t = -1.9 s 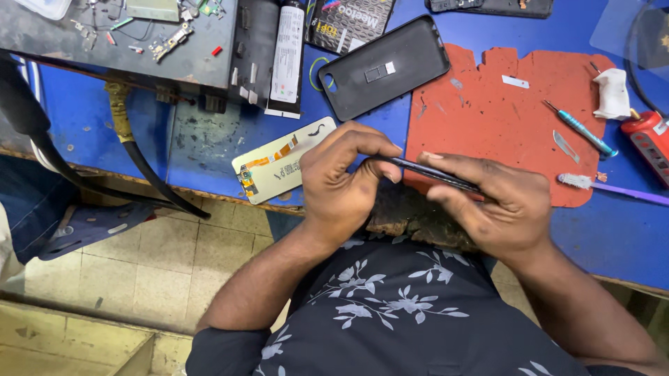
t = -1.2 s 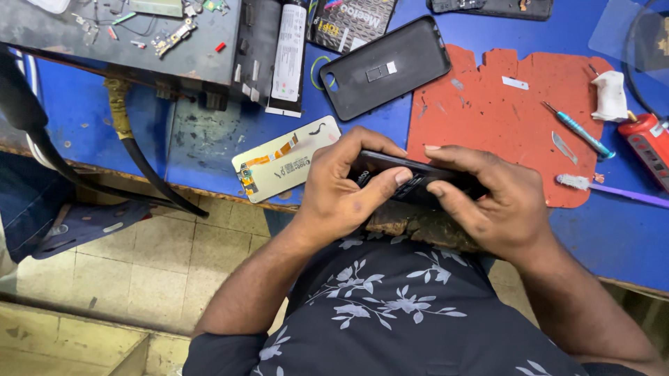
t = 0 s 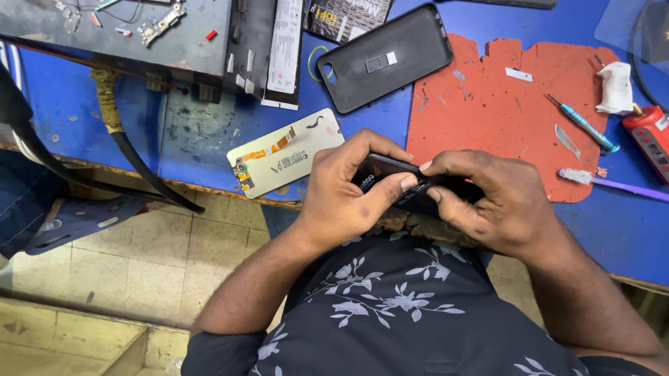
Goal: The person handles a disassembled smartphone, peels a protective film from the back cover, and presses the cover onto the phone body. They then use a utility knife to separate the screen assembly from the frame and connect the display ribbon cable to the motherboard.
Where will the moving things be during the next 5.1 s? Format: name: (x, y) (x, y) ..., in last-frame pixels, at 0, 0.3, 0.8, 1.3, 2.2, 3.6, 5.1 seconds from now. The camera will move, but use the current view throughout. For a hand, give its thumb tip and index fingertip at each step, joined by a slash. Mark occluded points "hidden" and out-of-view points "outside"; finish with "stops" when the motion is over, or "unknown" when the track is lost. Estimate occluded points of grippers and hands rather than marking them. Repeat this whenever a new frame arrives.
black smartphone: (418, 188) (420, 191) (424, 184) (423, 188) (408, 168) (476, 176) (375, 141)
left hand: (410, 178)/(402, 160) (412, 179)/(405, 162) (410, 172)/(401, 153) (415, 178)/(407, 161) (385, 161)/(372, 143) (461, 184)/(485, 166) (399, 157)/(397, 136)
right hand: (433, 193)/(436, 165) (434, 195)/(436, 169) (440, 189)/(456, 154) (435, 195)/(431, 166) (461, 178)/(464, 154) (515, 166)/(517, 147) outside

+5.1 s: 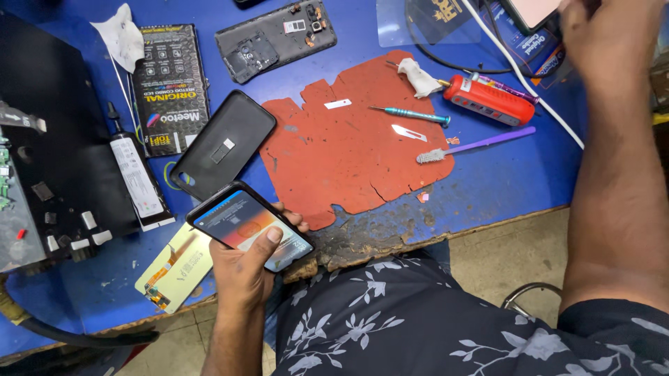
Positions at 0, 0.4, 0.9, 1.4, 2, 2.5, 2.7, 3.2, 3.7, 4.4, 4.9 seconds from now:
black smartphone: (251, 228) (253, 228) (294, 217) (288, 220) (263, 175) (310, 171) (266, 134) (403, 210) (414, 167) (395, 177) (388, 174)
phone with pale pink screen: (533, 10) (533, 10) (390, 112) outside outside hidden hidden hidden hidden hidden hidden
left hand: (278, 229)/(274, 208) (281, 228)/(279, 206) (309, 230)/(319, 206) (297, 228)/(308, 207) (276, 187)/(281, 167) (299, 180)/(305, 162) (303, 190)/(309, 172) (386, 217)/(387, 185) (392, 181)/(382, 160) (380, 186)/(369, 165) (357, 198)/(355, 178)
right hand: (577, 15)/(582, 9) (563, 29)/(568, 19) unknown

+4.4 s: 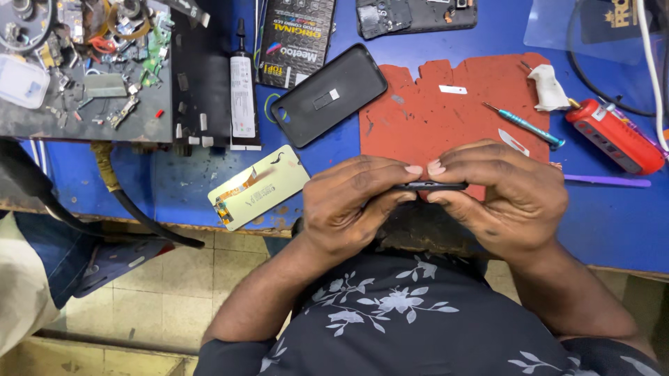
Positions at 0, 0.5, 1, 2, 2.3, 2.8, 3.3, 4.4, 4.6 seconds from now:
black smartphone: (429, 188) (422, 182) (413, 190) (389, 192) (386, 191) (386, 191) (399, 188) (407, 195) (403, 191)
left hand: (413, 191)/(411, 169) (386, 194)/(392, 175) (375, 194)/(374, 175) (371, 182)/(368, 166) (369, 180)/(368, 165) (370, 178)/(368, 165) (373, 195)/(373, 177) (384, 199)/(388, 186) (376, 195)/(379, 179)
right hand: (429, 194)/(446, 171) (468, 188)/(492, 160) (440, 198)/(455, 179) (378, 208)/(406, 166) (376, 215)/(404, 164) (380, 209)/(399, 163) (409, 200)/(409, 172) (418, 197)/(421, 187) (416, 193)/(412, 177)

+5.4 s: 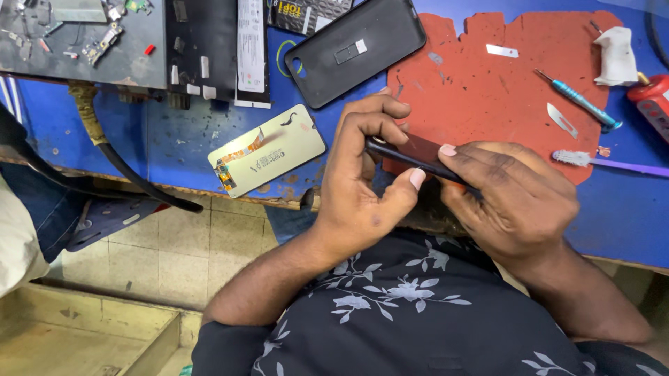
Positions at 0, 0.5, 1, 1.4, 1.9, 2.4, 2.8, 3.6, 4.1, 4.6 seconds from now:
black smartphone: (426, 162) (421, 159) (421, 159) (422, 144) (418, 161) (430, 169) (439, 152) (435, 180) (441, 173) (437, 180)
left hand: (416, 174)/(395, 144) (412, 175)/(391, 145) (407, 162)/(388, 135) (389, 140)/(380, 95) (390, 153)/(395, 120) (423, 185)/(406, 105) (415, 186)/(414, 148) (404, 199)/(431, 161) (419, 184)/(420, 161) (416, 184)/(419, 168)
right hand: (448, 170)/(451, 150) (442, 171)/(445, 149) (428, 168)/(435, 143) (455, 156)/(463, 133) (445, 164)/(452, 131) (464, 150)/(460, 133) (472, 145)/(469, 120) (451, 181)/(460, 160) (456, 180)/(474, 159) (452, 183)/(466, 165)

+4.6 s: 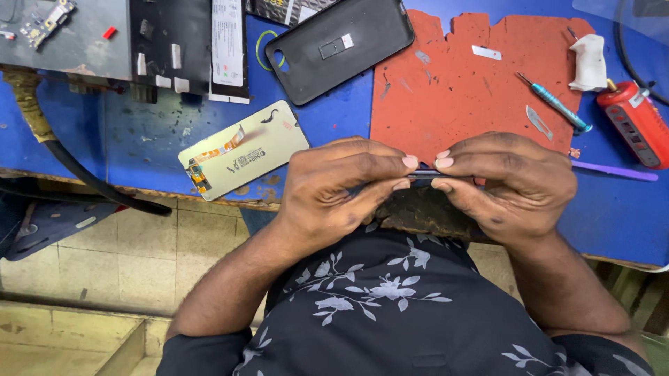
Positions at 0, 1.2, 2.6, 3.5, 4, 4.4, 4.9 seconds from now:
black smartphone: (423, 176) (425, 168) (434, 190) (433, 180) (420, 160) (396, 152) (389, 157)
left hand: (403, 181)/(407, 164) (386, 177)/(385, 156) (413, 194)/(416, 166) (433, 156)/(432, 132) (405, 133)/(402, 112) (389, 133)/(376, 100) (388, 141)/(379, 112)
right hand: (437, 180)/(451, 161) (456, 177)/(469, 153) (448, 191)/(465, 172) (462, 162)/(463, 136) (442, 168)/(453, 122) (425, 190)/(458, 132) (417, 191)/(436, 145)

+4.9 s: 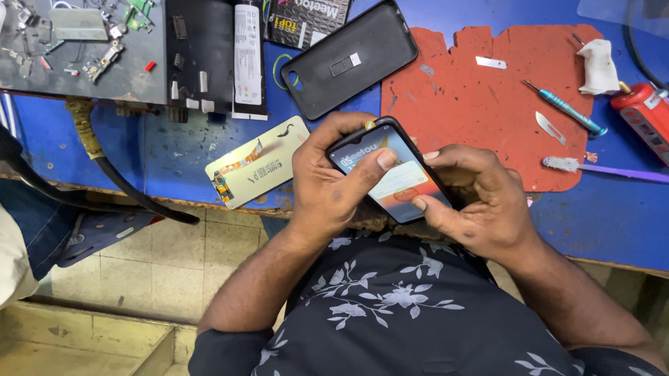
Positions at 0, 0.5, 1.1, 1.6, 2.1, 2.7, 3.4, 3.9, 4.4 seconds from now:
black smartphone: (391, 170) (390, 168) (389, 167) (387, 163) (408, 163) (487, 168) (432, 150) stops
silver-backed screen panel with blue patch: hidden hidden hidden hidden hidden (530, 173) (568, 155) (551, 151) (531, 160)
left hand: (388, 155)/(379, 129) (386, 151)/(378, 128) (385, 149)/(376, 124) (384, 144)/(378, 115) (391, 188)/(396, 115) (459, 211)/(497, 118) (402, 187)/(395, 114) (386, 185)/(398, 116) (323, 135)/(336, 135)
right hand: (420, 202)/(435, 158) (420, 202)/(437, 154) (419, 200)/(442, 146) (416, 194)/(452, 123) (442, 190)/(470, 119) (442, 200)/(483, 138) (549, 185)/(616, 128) (573, 181)/(630, 128) (598, 174)/(620, 160)

